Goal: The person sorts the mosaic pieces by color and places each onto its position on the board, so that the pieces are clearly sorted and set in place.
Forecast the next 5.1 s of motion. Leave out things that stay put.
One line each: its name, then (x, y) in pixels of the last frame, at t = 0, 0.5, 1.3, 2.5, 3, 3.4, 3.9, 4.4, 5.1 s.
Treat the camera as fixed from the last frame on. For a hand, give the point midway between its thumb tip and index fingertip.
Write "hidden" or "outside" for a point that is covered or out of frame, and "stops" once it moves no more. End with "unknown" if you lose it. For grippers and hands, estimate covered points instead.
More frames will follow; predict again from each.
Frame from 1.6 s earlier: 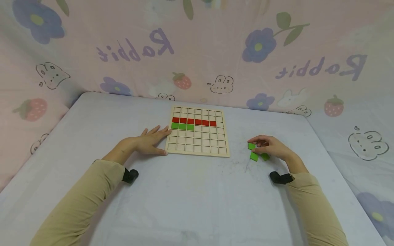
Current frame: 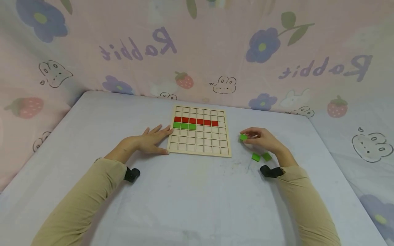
green square mosaic tile: (243, 138) (238, 135) (228, 133) (217, 129) (210, 128) (207, 127) (205, 128) (203, 127) (200, 127)
right hand: (245, 138) (239, 135) (229, 133) (218, 129) (211, 128) (209, 128) (206, 128) (203, 128) (201, 127)

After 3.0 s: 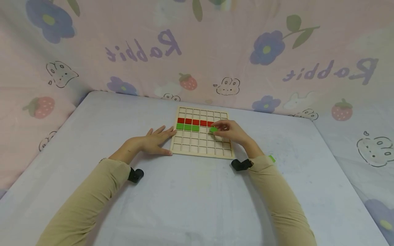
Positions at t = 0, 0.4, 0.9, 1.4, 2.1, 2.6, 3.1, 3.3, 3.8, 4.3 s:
green square mosaic tile: (214, 130) (210, 129) (208, 130) (206, 129) stops
right hand: (214, 130) (212, 130) (209, 130) (207, 130) (205, 129) (208, 129) (212, 130) (214, 130) (219, 131) (224, 132)

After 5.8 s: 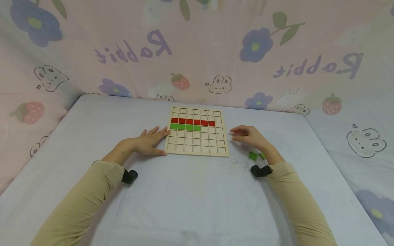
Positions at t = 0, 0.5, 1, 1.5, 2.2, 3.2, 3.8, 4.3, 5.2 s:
green square mosaic tile: (253, 156) (253, 156) (253, 156) (253, 156) (253, 156) (253, 153) (253, 152) (251, 148) (244, 141)
right hand: (234, 135) (238, 137) (243, 141) (246, 145) (254, 148) (254, 153) (255, 152) (254, 149) (246, 141)

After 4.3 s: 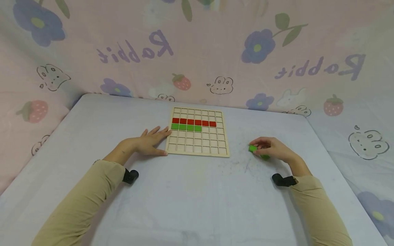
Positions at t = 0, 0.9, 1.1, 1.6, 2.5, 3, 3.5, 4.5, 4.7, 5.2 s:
green square mosaic tile: (252, 149) (245, 142) (244, 140) (238, 137) (227, 133) (222, 131) (217, 130) (207, 129) stops
right hand: (255, 150) (247, 142) (246, 141) (239, 137) (229, 133) (223, 131) (218, 130) (210, 129) stops

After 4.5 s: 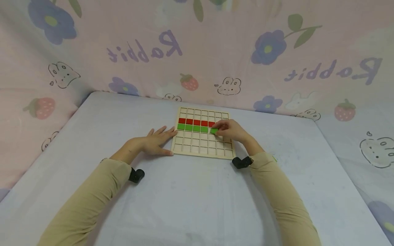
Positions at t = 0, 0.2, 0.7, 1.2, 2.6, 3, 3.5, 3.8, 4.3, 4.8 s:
right hand: (216, 131) (215, 130) (215, 130) (216, 131) (237, 135) (244, 137) (251, 139) (256, 141) (262, 143) (267, 148)

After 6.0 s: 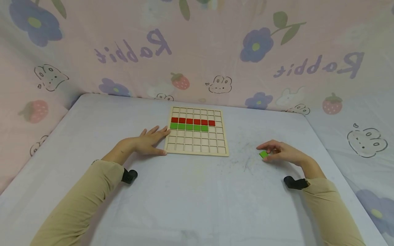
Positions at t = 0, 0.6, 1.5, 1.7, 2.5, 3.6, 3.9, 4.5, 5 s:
green square mosaic tile: (263, 154) (263, 153) (261, 151) (260, 150) (252, 145) (239, 137) (236, 134) (229, 131) (224, 130)
right hand: (264, 155) (264, 154) (263, 152) (261, 151) (253, 145) (240, 137) (236, 135) (229, 131) (225, 129)

